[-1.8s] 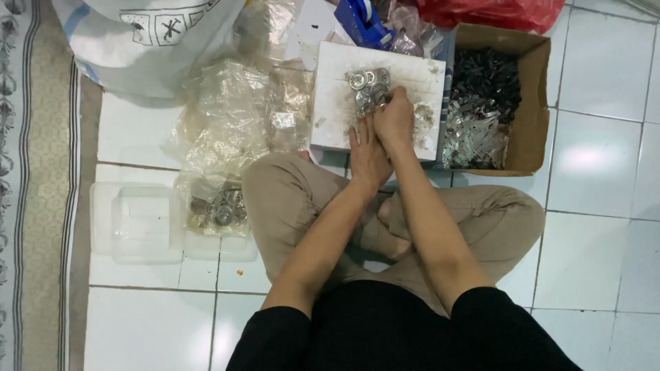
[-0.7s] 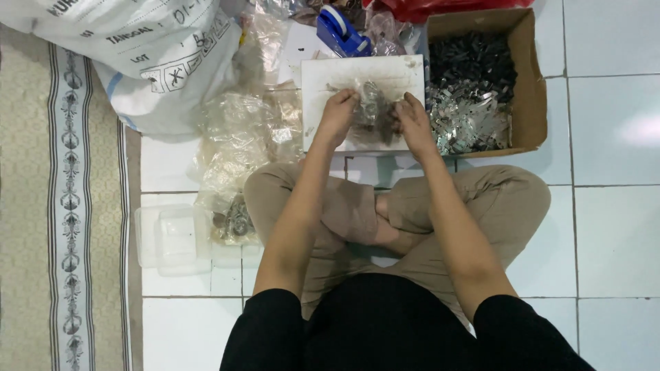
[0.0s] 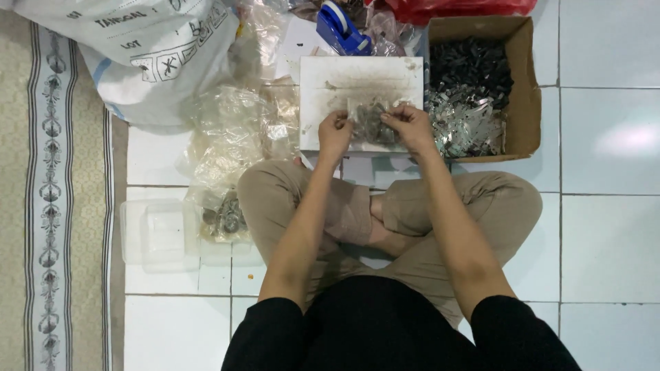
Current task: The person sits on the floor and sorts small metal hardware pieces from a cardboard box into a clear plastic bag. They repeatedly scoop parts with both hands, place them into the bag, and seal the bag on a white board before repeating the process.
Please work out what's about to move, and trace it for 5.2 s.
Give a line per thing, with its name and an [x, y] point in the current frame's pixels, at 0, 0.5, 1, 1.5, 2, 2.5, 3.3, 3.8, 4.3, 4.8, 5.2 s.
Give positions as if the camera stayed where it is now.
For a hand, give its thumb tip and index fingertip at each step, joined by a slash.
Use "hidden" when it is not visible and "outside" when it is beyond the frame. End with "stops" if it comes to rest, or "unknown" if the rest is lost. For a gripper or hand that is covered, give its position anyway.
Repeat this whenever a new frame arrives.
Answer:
clear bag of metal rings: [371, 122] [371, 117] [371, 120] [354, 111] [206, 209] [208, 210] [236, 226] stops
left hand: [350, 121]/[347, 113] [377, 141]/[373, 113] [354, 123]/[333, 106] [333, 113]/[331, 109] [194, 233]/[160, 223] [234, 228]/[222, 218] [271, 204]/[238, 189] [398, 166]/[394, 147] [463, 140]/[460, 137] [462, 154]/[475, 138] [480, 141]/[487, 128]
right hand: [378, 116]/[384, 111] [362, 138]/[374, 109] [392, 115]/[401, 104] [367, 100]/[370, 96] [214, 186]/[210, 187] [225, 201]/[227, 201] [279, 209]/[281, 164] [428, 152]/[426, 138] [499, 141]/[493, 142] [494, 135]/[507, 142] [500, 141]/[499, 144]

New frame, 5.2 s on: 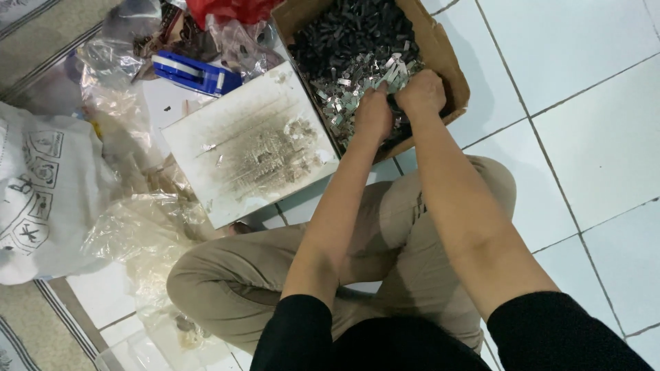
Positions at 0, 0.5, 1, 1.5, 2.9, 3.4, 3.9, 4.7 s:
bunch of flat silver metal pieces: hidden hidden hidden [392, 72] [237, 144] stops
left hand: [382, 108]/[385, 86] [383, 106]/[395, 98] [384, 104]/[401, 102] [384, 96]/[386, 71] [305, 138]/[308, 131] [402, 89]/[392, 77] [392, 94]/[400, 88] [387, 102]/[397, 94]
right hand: [408, 92]/[410, 95] [394, 98]/[415, 74] [407, 89]/[412, 71] [396, 84]/[414, 84] [409, 72]/[426, 65] [423, 79]/[420, 84] [422, 82]/[417, 72] [421, 89]/[417, 88]

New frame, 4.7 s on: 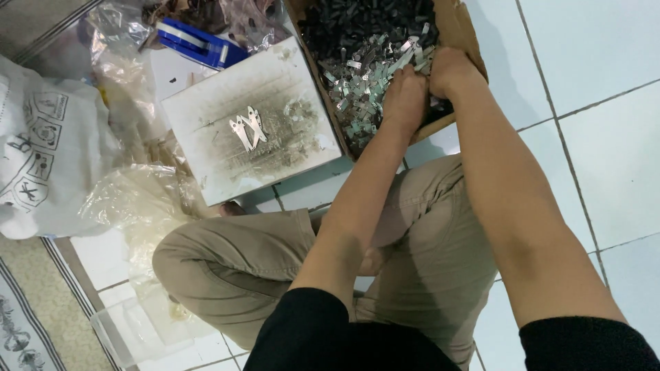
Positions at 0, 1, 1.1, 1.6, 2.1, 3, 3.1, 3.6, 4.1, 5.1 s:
left hand: [407, 95]/[418, 87] [395, 84]/[406, 81] [398, 80]/[409, 76] [327, 87]/[330, 102] [235, 141]/[236, 150] [378, 116]/[387, 110] [378, 117]/[388, 115] [375, 115]/[385, 113] [397, 111]/[412, 105] [319, 94]/[327, 102]
right hand: [444, 83]/[440, 83] [440, 60]/[449, 63] [430, 45]/[446, 47] [334, 69]/[340, 54] [248, 118]/[237, 97] [442, 87]/[439, 69] [449, 80]/[440, 78] [449, 86]/[447, 89] [452, 84]/[454, 94] [333, 98]/[359, 95]

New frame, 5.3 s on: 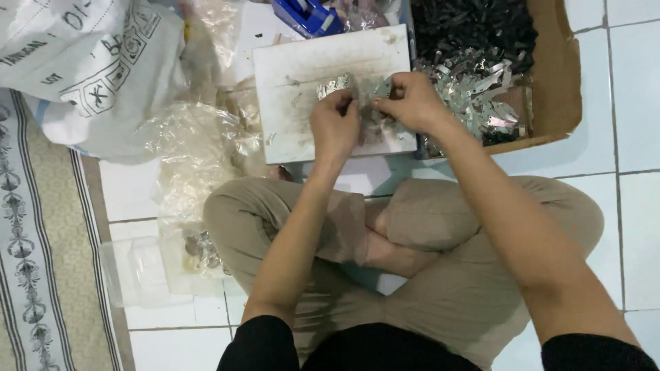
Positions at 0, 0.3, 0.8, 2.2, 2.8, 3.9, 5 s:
bunch of flat silver metal pieces: [335, 91] [338, 94] [333, 101] [333, 101] [333, 101] [342, 96] [330, 103]
left hand: [357, 101]/[356, 93] [331, 104]/[324, 96] [410, 107]/[415, 95] [476, 107]/[486, 108] [490, 88]/[501, 81] [332, 118]/[312, 87] [465, 124]/[475, 121]
right hand: [376, 101]/[384, 101] [348, 105]/[358, 89] [504, 94]/[522, 79] [509, 122]/[502, 103] [507, 102]/[514, 99] [338, 109]/[341, 79] [510, 118]/[504, 118]

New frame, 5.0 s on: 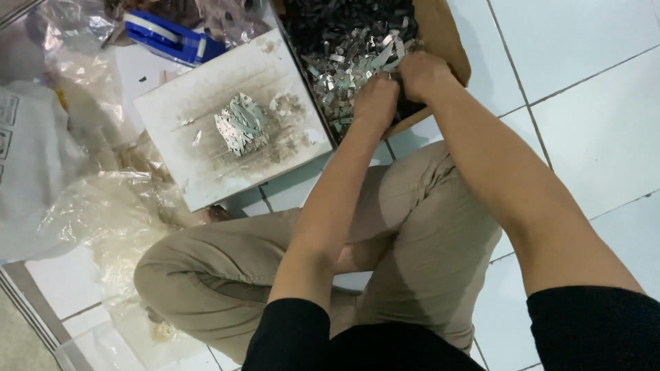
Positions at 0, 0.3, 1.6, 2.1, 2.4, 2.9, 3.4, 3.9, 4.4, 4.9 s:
bunch of flat silver metal pieces: [241, 124] [241, 124] [265, 115] [248, 116] stops
empty clear plastic bag: hidden hidden hidden hidden [104, 225] [102, 230] [7, 205] [186, 163] [189, 150] [188, 150]
left hand: [379, 100]/[388, 94] [376, 104]/[384, 102] [257, 128]/[232, 103] [202, 139]/[179, 126] [96, 229]/[75, 240] [98, 254]/[96, 252] [26, 227]/[42, 219] [246, 203]/[199, 182] [229, 194]/[224, 192] [238, 197]/[233, 189]
right hand: [416, 82]/[412, 83] [408, 88]/[414, 89] [245, 142]/[236, 109] [236, 155]/[236, 105] [244, 148]/[238, 103] [242, 149]/[241, 104] [248, 160]/[237, 139] [251, 177]/[249, 154] [245, 188]/[241, 173] [245, 185]/[244, 176]

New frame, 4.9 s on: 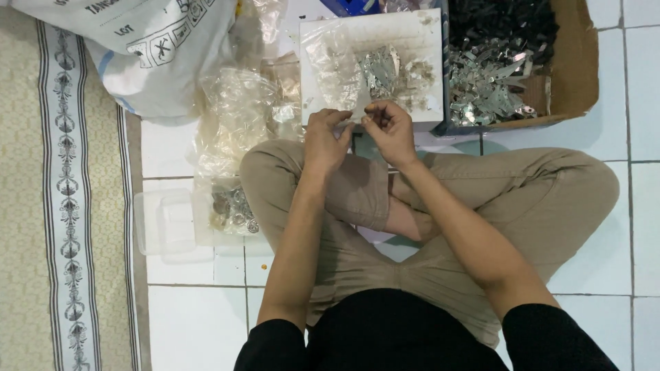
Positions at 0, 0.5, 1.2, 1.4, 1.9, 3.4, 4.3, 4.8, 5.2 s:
empty clear plastic bag: [335, 70] [341, 74] [346, 99] [358, 112] [366, 88] [370, 91] [317, 56] [317, 59] [327, 49]
left hand: [352, 125]/[350, 117] [361, 125]/[360, 119] [340, 118]/[344, 118] [344, 121]/[342, 124] [356, 126]/[352, 124] [362, 124]/[370, 125] [320, 81]/[323, 76] [330, 88]/[330, 89] [330, 82]/[335, 83]
right hand: [364, 117]/[367, 109] [367, 122]/[368, 106] [368, 122]/[365, 96] [365, 131]/[353, 111] [386, 109]/[394, 91] [388, 113]/[387, 92] [378, 75]/[384, 58] [362, 78]/[388, 60] [380, 73]/[384, 74]

